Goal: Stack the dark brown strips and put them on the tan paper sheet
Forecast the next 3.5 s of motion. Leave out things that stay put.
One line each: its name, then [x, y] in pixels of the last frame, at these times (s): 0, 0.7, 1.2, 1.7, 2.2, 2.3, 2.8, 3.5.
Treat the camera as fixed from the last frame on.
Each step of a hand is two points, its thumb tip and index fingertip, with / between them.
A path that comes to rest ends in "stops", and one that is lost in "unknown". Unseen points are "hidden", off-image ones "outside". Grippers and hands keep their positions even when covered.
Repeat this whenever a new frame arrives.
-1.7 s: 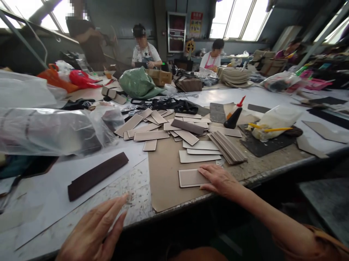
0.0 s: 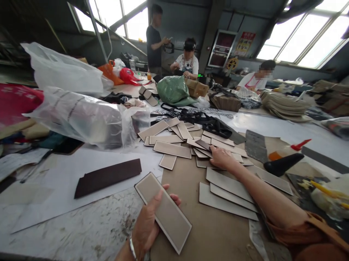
stack of beige and dark brown strips: [163, 212] [164, 210] [152, 212] [157, 212] [171, 204] [171, 203] [173, 204] [145, 204]
bunch of brown-backed beige strips: [210, 149] [224, 128] [184, 184] [177, 201] hidden hidden hidden hidden
left hand: [164, 190]/[167, 186] [165, 190]/[169, 189] [150, 188]/[155, 192] [163, 185]/[168, 184] [174, 187]/[170, 181] [171, 190]/[168, 184] [174, 185]/[171, 184] [153, 195]/[152, 185]
right hand: [212, 158]/[211, 150] [223, 134]/[224, 132] [183, 179]/[181, 176] [169, 191]/[174, 190] [179, 190]/[181, 196] [183, 183]/[183, 190] [172, 187]/[171, 191] [214, 167]/[213, 161]

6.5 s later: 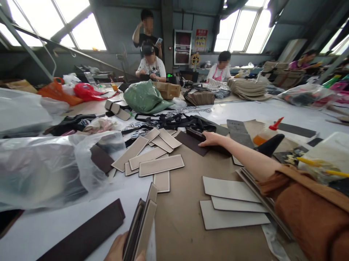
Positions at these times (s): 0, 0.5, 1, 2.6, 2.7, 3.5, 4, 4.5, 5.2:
stack of beige and dark brown strips: hidden hidden [142, 229] hidden [145, 241] outside outside outside outside
small pile of dark brown strips: [85, 236] [85, 236] [85, 236] [85, 236] [85, 236] [85, 236] [85, 236] [85, 236] [69, 245]
bunch of brown-backed beige strips: [197, 137] [192, 135] [197, 150] hidden hidden hidden hidden hidden hidden
right hand: [200, 144]/[202, 137] [196, 139]/[199, 134] [186, 145]/[186, 142] [155, 205]/[157, 213] [158, 192]/[160, 196] [131, 212]/[135, 206] [136, 210]/[142, 208] unknown

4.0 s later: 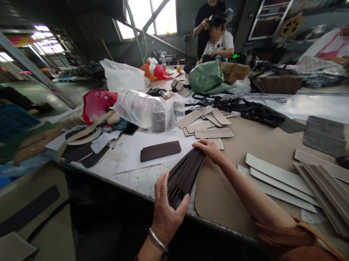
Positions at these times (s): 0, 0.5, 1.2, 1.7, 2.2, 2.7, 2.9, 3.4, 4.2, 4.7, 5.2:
stack of beige and dark brown strips: [184, 175] [189, 169] [188, 171] [163, 160] [171, 155] [176, 156] [176, 154] [176, 154] [176, 155] [176, 153] [174, 152]
small pile of dark brown strips: [160, 151] [160, 151] [157, 148] [182, 125] hidden hidden hidden hidden hidden hidden hidden
bunch of brown-backed beige strips: [218, 117] [218, 117] [218, 117] [218, 117] [218, 117] [218, 117] [217, 118] [245, 114] [204, 126] [202, 128] [203, 161]
left hand: [183, 192]/[168, 171] [198, 190]/[180, 158] [190, 190]/[185, 161] [161, 173]/[154, 154] [171, 158]/[164, 146] [170, 165]/[166, 147] [169, 166]/[166, 148] [170, 165]/[167, 147] [170, 165]/[167, 149] [170, 165]/[168, 148] [173, 164]/[167, 146]

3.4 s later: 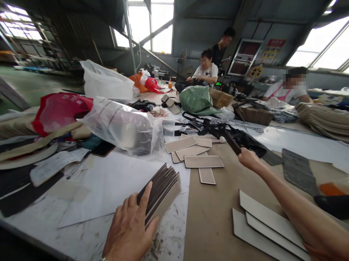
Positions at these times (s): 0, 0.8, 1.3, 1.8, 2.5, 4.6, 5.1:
stack of beige and dark brown strips: [160, 195] [159, 195] [160, 193] [157, 192] [159, 200] [152, 202] [157, 210]
bunch of brown-backed beige strips: [233, 144] [193, 152] [190, 154] [194, 211] hidden hidden hidden
left hand: [150, 214]/[148, 184] [149, 213]/[148, 186] [149, 213]/[149, 185] [153, 212]/[148, 182] [158, 214]/[149, 182] unknown
right hand: [239, 154]/[238, 153] [200, 174]/[197, 151] [200, 161]/[196, 155] [187, 203]/[188, 205] [190, 167]/[185, 170] [178, 181]/[180, 185] [171, 171]/[170, 170]

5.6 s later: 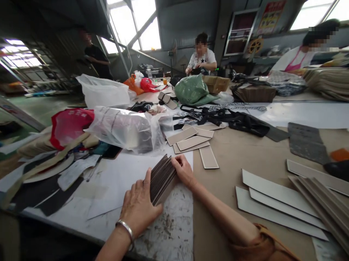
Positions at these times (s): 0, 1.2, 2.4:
bunch of brown-backed beige strips: [182, 136] [183, 137] [179, 208]
left hand: [155, 200]/[150, 171] [155, 203]/[152, 173] [165, 197]/[150, 170]
right hand: [174, 157]/[174, 161] [188, 139]/[184, 135] [183, 198]/[178, 197]

